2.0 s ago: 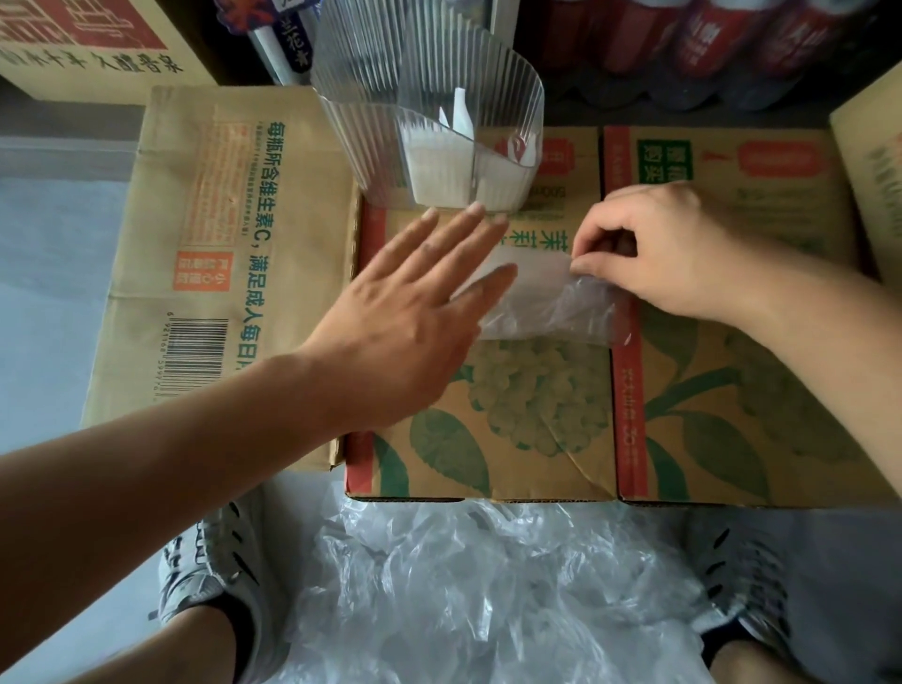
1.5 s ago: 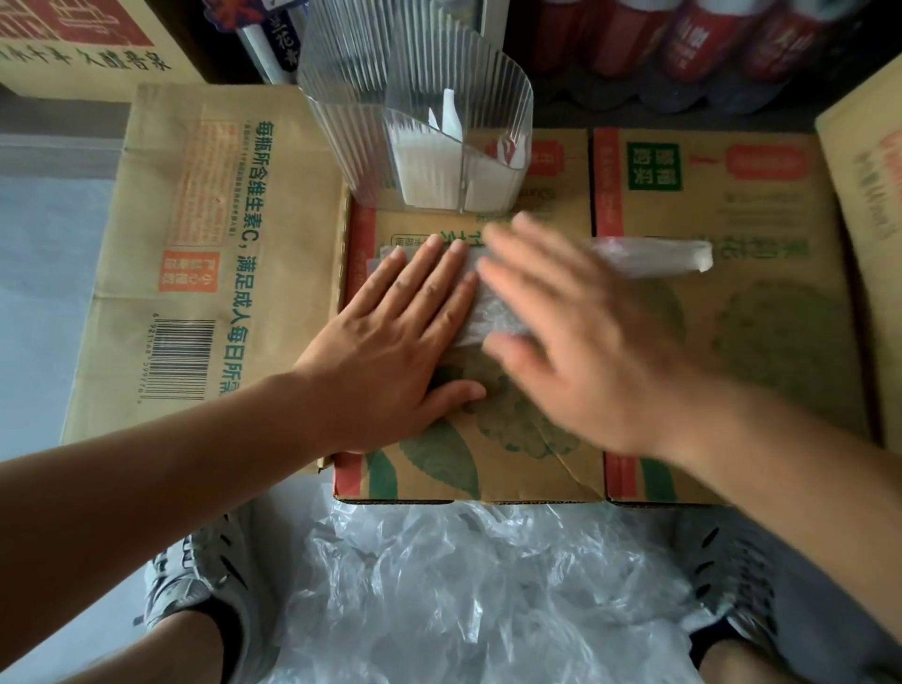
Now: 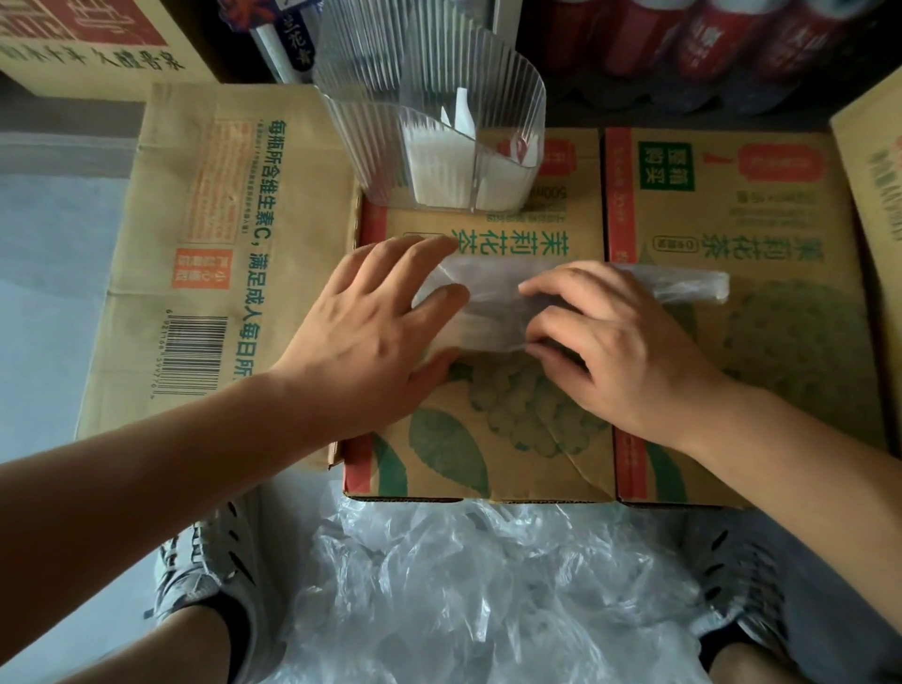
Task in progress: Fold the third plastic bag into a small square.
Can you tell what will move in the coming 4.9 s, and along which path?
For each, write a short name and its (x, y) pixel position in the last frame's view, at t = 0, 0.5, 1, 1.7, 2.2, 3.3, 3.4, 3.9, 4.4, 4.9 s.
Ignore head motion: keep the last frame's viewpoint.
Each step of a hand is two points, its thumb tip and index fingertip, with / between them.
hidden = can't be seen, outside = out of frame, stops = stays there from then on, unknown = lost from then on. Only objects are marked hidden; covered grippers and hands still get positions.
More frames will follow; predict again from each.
translucent plastic bag: (516, 300) (513, 296) (523, 280) (518, 289) (517, 288) (532, 287) (517, 288) (569, 282) (539, 288) (534, 289)
left hand: (447, 345)/(444, 293) (440, 324)/(439, 323) (441, 297)/(434, 289) (435, 310)/(423, 298) (444, 263)/(427, 276) (466, 371)/(449, 267) (468, 374)/(450, 266) (467, 375)/(457, 264) (460, 372)/(434, 263) (434, 371)/(401, 267)
right hand: (534, 346)/(539, 336) (526, 380)/(541, 330) (581, 275)/(571, 273) (567, 289)/(570, 290) (562, 265)/(571, 279) (588, 264)/(587, 253) (535, 304)/(529, 248) (481, 365)/(474, 278) (573, 335)/(597, 252) (609, 331)/(635, 251)

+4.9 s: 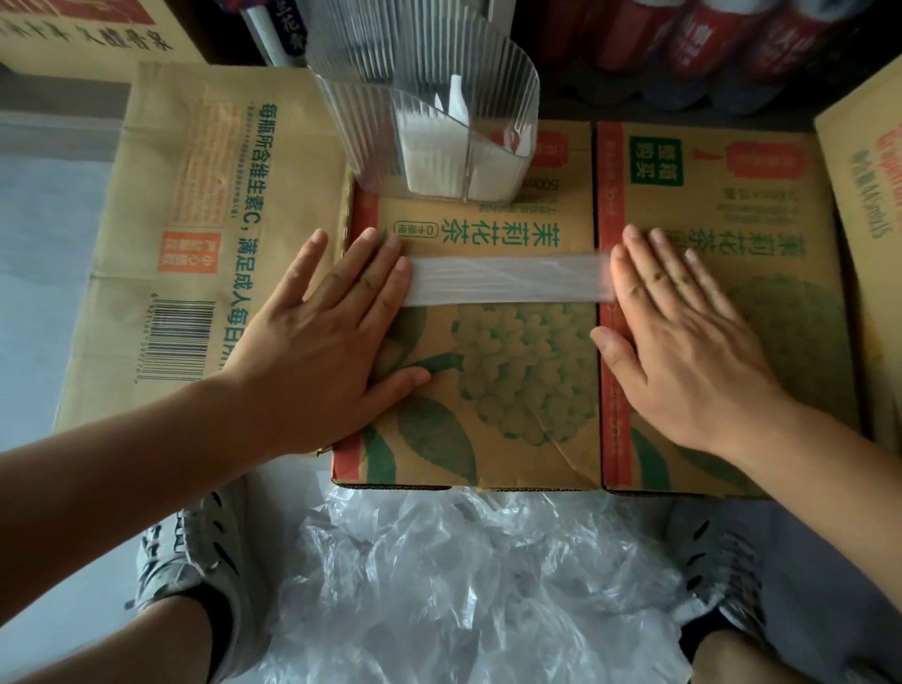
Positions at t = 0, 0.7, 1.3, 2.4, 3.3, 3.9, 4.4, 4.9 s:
translucent plastic bag: (524, 279) (518, 275) (516, 283) (550, 280) (523, 267) (523, 272) (525, 267) (519, 282)
left hand: (424, 359)/(393, 255) (469, 236)/(429, 202) (462, 295)/(471, 246) (527, 323)/(479, 336) (504, 306)/(504, 260) (480, 307)/(459, 272) (497, 287)/(443, 225) (463, 328)/(478, 292)
right hand: (598, 322)/(624, 244) (535, 336)/(538, 290) (526, 335)/(533, 289) (559, 266)/(550, 254) (515, 212)/(524, 189) (566, 220)/(593, 214) (577, 228)/(607, 220) (569, 238)/(592, 227)

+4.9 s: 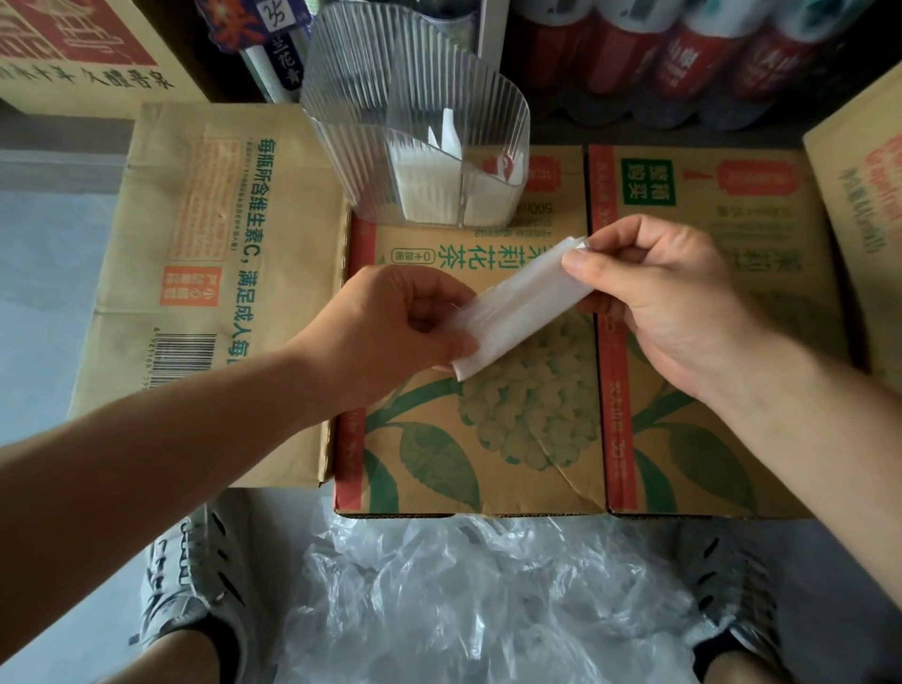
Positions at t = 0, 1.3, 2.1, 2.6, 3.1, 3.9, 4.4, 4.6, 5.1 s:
translucent plastic bag: (516, 307) (483, 355) (486, 347) (485, 329) (482, 353) (480, 319) (481, 322) (480, 333) (477, 343)
left hand: (462, 353)/(475, 318) (437, 409)/(468, 371) (423, 421)/(464, 366) (495, 345)/(476, 308) (485, 394)/(493, 382) (465, 335)/(471, 321) (453, 325)/(475, 307) (451, 331)/(475, 322) (469, 357)/(457, 339)
right hand: (564, 263)/(586, 253) (494, 402)/(496, 402) (467, 326)/(488, 312) (476, 306)/(507, 299) (478, 333)/(509, 321) (496, 334)/(496, 326) (511, 328)/(499, 310) (516, 337)/(501, 332) (484, 343)/(483, 342)

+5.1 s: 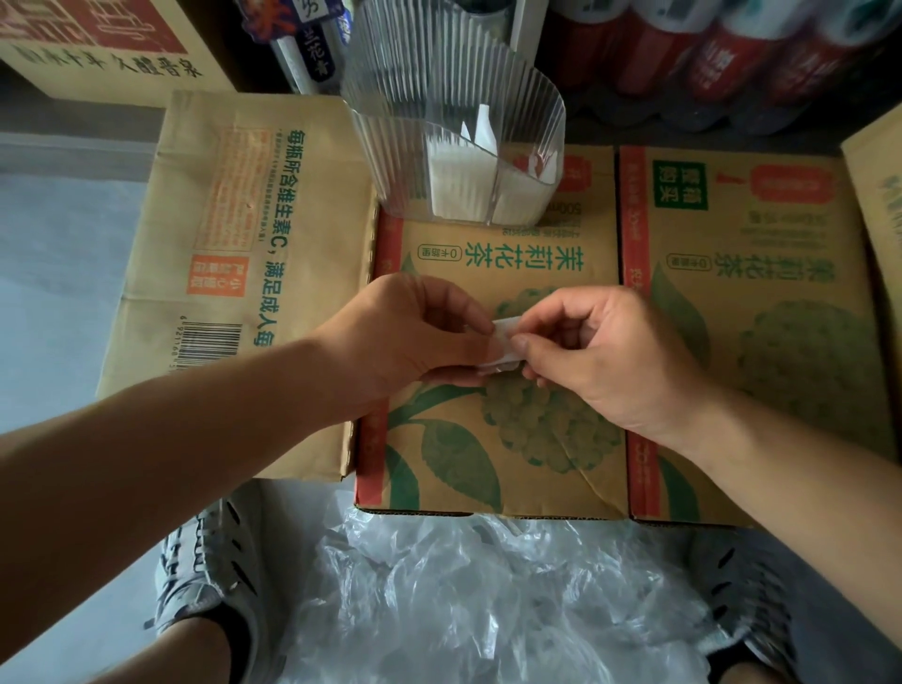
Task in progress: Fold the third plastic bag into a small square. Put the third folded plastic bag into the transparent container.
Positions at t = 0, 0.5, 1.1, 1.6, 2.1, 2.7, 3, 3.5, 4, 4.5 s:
translucent plastic bag: (505, 343) (497, 296) (573, 219) (542, 83) (524, 169) (525, 178) (524, 182) (523, 182) (524, 169) (527, 176)
left hand: (498, 356)/(485, 338) (505, 309)/(487, 304) (533, 180)/(543, 136) (495, 192)/(534, 174) (476, 190)/(490, 28) (480, 182)/(476, 75) (478, 180)/(474, 84) (481, 178)/(472, 75) (490, 164)/(470, 61) (423, 171)/(383, 4)
right hand: (511, 343)/(511, 342) (517, 294)/(516, 283) (598, 204)/(599, 204) (565, 57)/(560, 61) (529, 156)/(523, 180) (515, 225)/(529, 182) (514, 224)/(528, 197) (524, 208)/(547, 217) (509, 225)/(515, 146) (510, 230)/(516, 149)

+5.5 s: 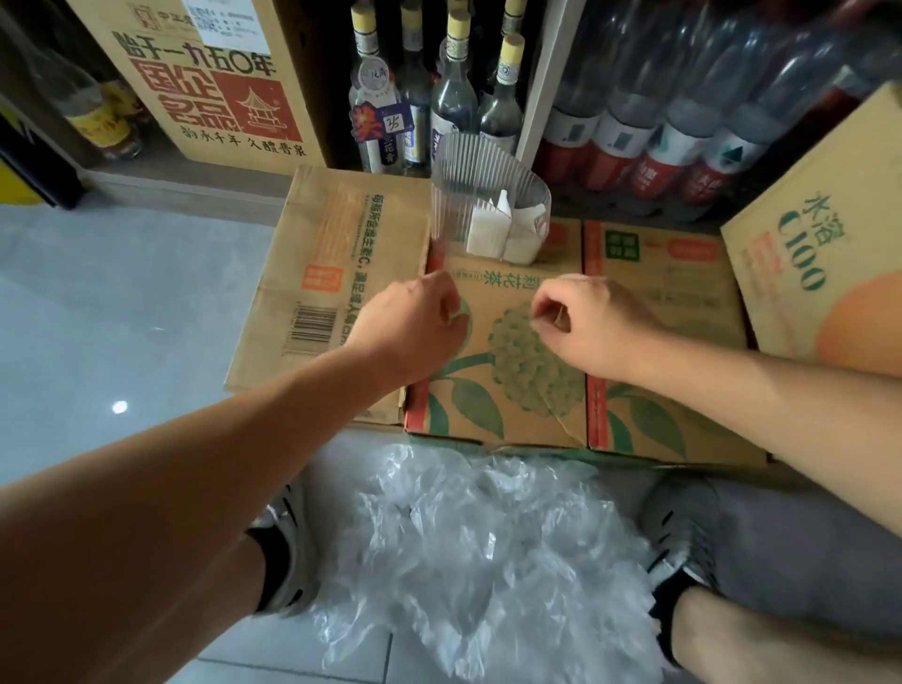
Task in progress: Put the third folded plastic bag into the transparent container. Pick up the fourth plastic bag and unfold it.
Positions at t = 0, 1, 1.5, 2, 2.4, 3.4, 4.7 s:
translucent plastic bag: hidden (477, 526) (550, 367) (517, 348) (516, 352) (511, 348) (514, 356)
left hand: (459, 313)/(453, 311) (471, 484)/(469, 485) (508, 340)/(505, 345) (457, 290)/(453, 305) (459, 279)/(452, 312) (450, 361)/(440, 366) (456, 361)/(446, 348)
right hand: (537, 321)/(537, 320) (482, 500)/(488, 501) (612, 346)/(594, 339) (626, 320)/(622, 317) (599, 334)/(599, 351) (606, 382)/(614, 366) (533, 446)/(508, 381)

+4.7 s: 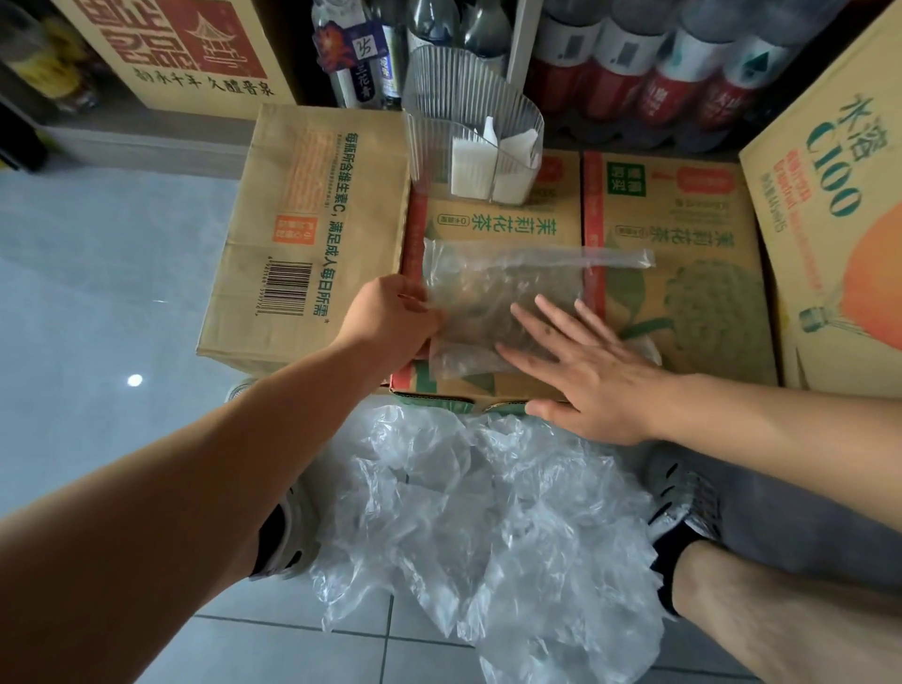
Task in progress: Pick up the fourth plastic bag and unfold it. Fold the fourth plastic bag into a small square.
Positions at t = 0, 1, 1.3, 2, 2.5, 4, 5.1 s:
translucent plastic bag: (505, 307) (517, 300) (514, 283) (516, 281) (511, 288) (513, 283) (521, 275)
left hand: (443, 315)/(431, 302) (460, 346)/(442, 339) (453, 336)/(445, 331) (445, 342)/(443, 341) (462, 331)/(435, 295) (472, 281)/(454, 290) (460, 250)/(438, 237)
right hand: (526, 403)/(498, 335) (566, 384)/(584, 356) (627, 317)/(630, 314) (666, 331)/(663, 329) (569, 374)/(572, 347) (556, 292)/(560, 297) (534, 257)/(552, 250)

